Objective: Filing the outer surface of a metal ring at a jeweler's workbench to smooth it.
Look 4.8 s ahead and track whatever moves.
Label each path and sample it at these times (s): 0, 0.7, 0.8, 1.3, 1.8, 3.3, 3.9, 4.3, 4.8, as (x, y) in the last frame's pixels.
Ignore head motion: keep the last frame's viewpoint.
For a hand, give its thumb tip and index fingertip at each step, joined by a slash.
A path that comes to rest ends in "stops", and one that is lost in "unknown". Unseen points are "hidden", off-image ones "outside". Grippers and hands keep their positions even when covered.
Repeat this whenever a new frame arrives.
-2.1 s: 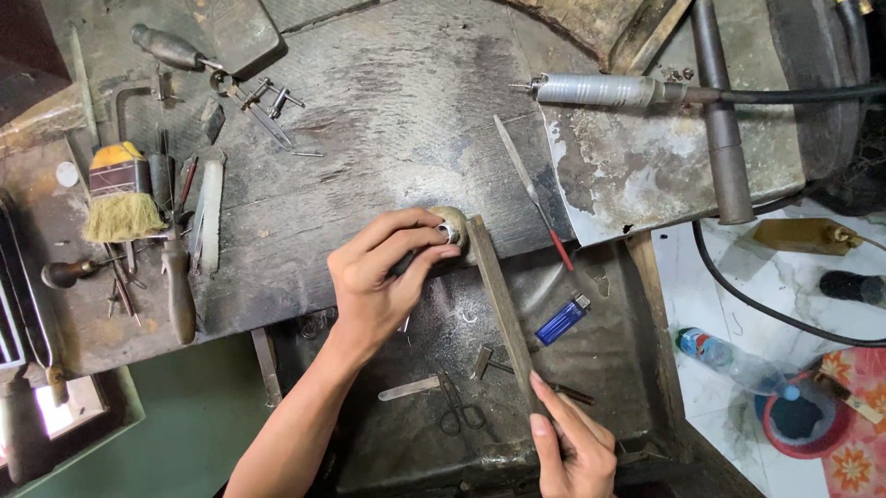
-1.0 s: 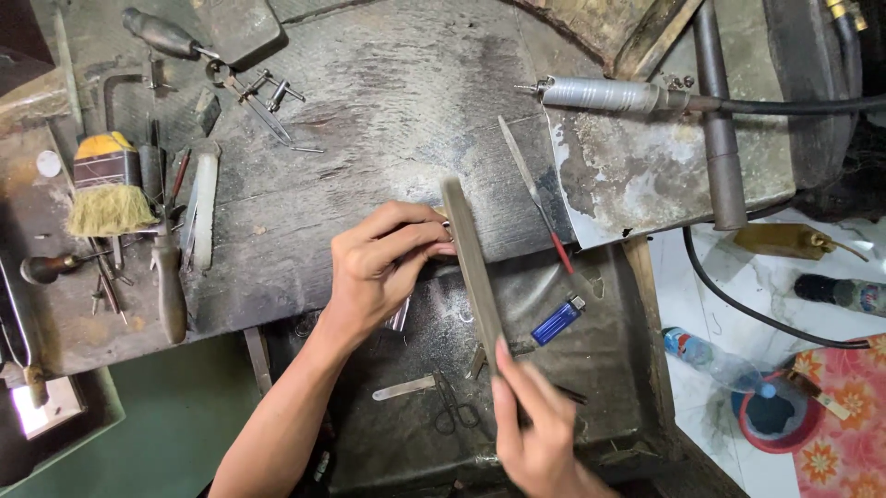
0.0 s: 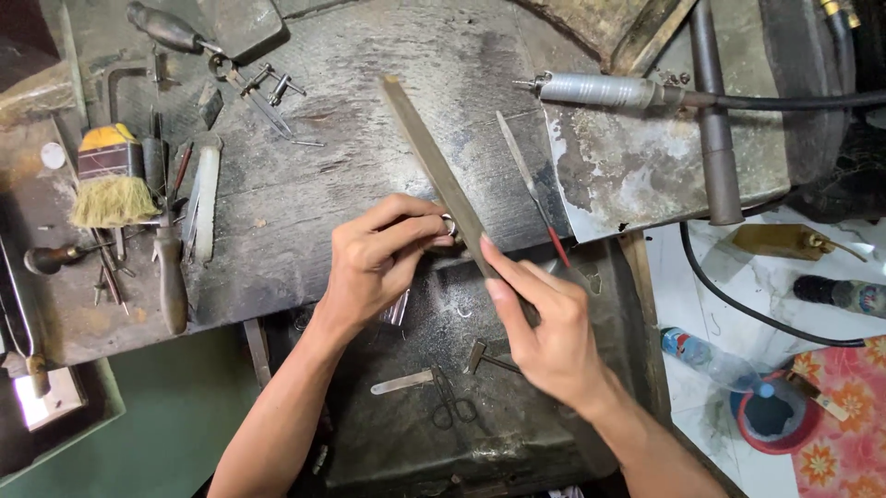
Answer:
large flat metal file: (490, 264) (490, 267) (497, 280) (495, 306) (504, 403) (503, 384) (509, 384) (479, 248) (502, 372)
right hand: (489, 289)/(481, 241) (494, 280)/(477, 245) (493, 309)/(491, 268) (487, 328)/(485, 287) (499, 417)/(502, 378) (497, 395)/(499, 360) (504, 407)/(509, 369) (482, 278)/(473, 232) (492, 383)/(497, 351)

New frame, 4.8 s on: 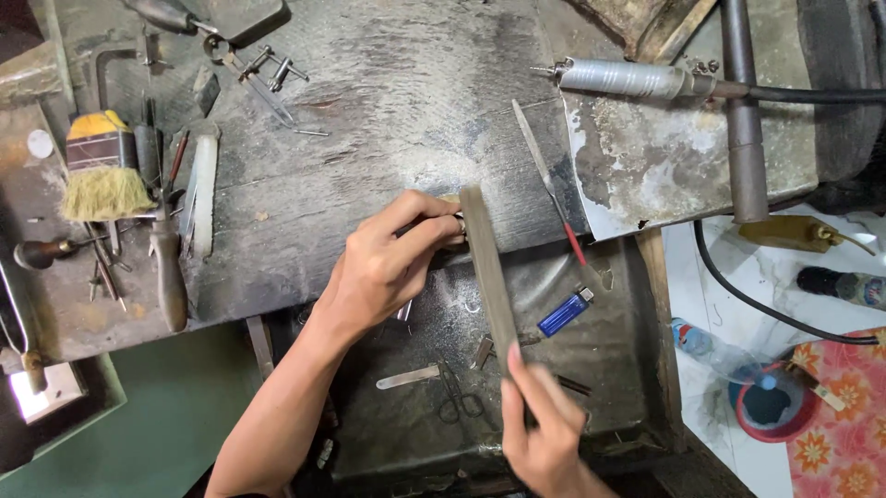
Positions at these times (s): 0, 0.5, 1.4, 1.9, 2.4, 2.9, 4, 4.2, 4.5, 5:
large flat metal file: (514, 375) (519, 350) (514, 393) (516, 321) (496, 263) (504, 333) (524, 336) (509, 389) (501, 271) (513, 323)
right hand: (503, 386)/(509, 353) (514, 389)/(524, 348) (508, 409)/(513, 373) (515, 365)/(520, 325) (499, 288)/(491, 244) (497, 354)/(496, 319) (525, 380)/(529, 334) (505, 408)/(511, 365) (503, 306)/(501, 255) (508, 353)/(510, 310)

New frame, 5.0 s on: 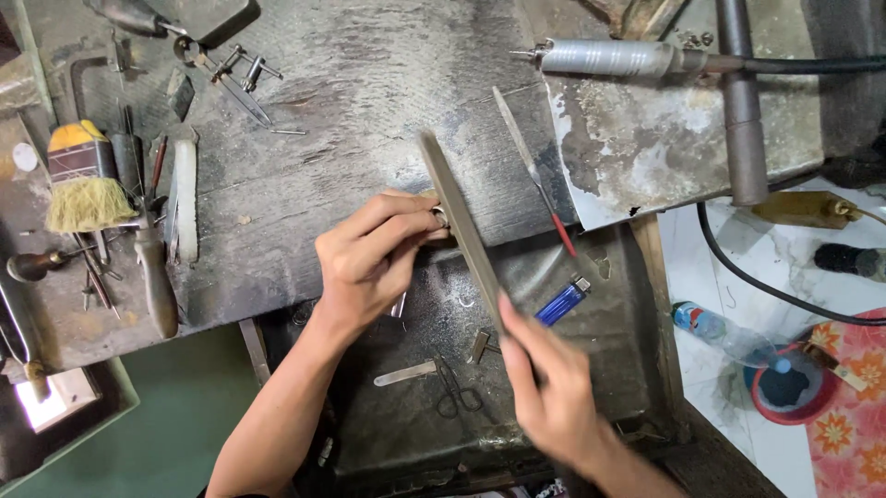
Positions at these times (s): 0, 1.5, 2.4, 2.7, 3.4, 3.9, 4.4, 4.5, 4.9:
silver metal ring: (440, 217) (439, 219) (441, 220) (440, 216) (440, 218) (440, 224) (429, 245) (423, 248) (402, 268)
large flat metal file: (503, 318) (482, 259) (496, 268) (513, 400) (514, 386) (527, 272) (612, 391) (617, 386) (597, 358)
left hand: (428, 232)/(437, 219) (437, 236)/(437, 224) (435, 237)/(438, 227) (435, 232)/(438, 220) (436, 235)/(439, 228) (437, 240)/(435, 231) (425, 265)/(397, 220) (425, 266)/(407, 222) (410, 286)/(401, 270)
right hand: (499, 349)/(499, 305) (487, 302)/(481, 253) (498, 311)/(496, 263) (506, 409)/(507, 372) (508, 400)/(510, 365) (526, 314)/(534, 266) (605, 383)/(619, 346) (612, 383)/(625, 343) (598, 367)/(606, 329)

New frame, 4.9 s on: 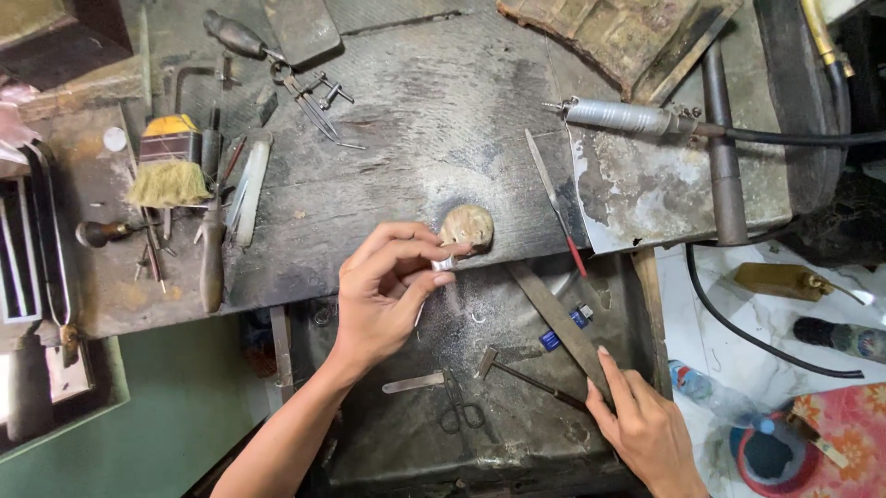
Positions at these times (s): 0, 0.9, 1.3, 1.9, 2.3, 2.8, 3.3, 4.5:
silver metal ring: (443, 261) (394, 252) (394, 252) (394, 252) (394, 252) (408, 248) (441, 271) (450, 268)
small red-handled file: (555, 203) (555, 203) (555, 203) (555, 203) (555, 203) (555, 212) (548, 253) (525, 271)
left hand: (450, 276)/(447, 258) (533, 367)/(520, 321) (440, 385)/(454, 350) (547, 458)/(555, 375) (538, 446)/(539, 412) (418, 262)/(415, 219) (447, 284)/(440, 274) (433, 264)/(463, 252)
right hand: (598, 387)/(608, 349) (526, 432)/(478, 342) (409, 440)/(405, 396) (536, 353)/(534, 313) (521, 375)/(517, 335) (559, 271)/(569, 244) (539, 288)/(550, 252) (525, 303)/(525, 275)

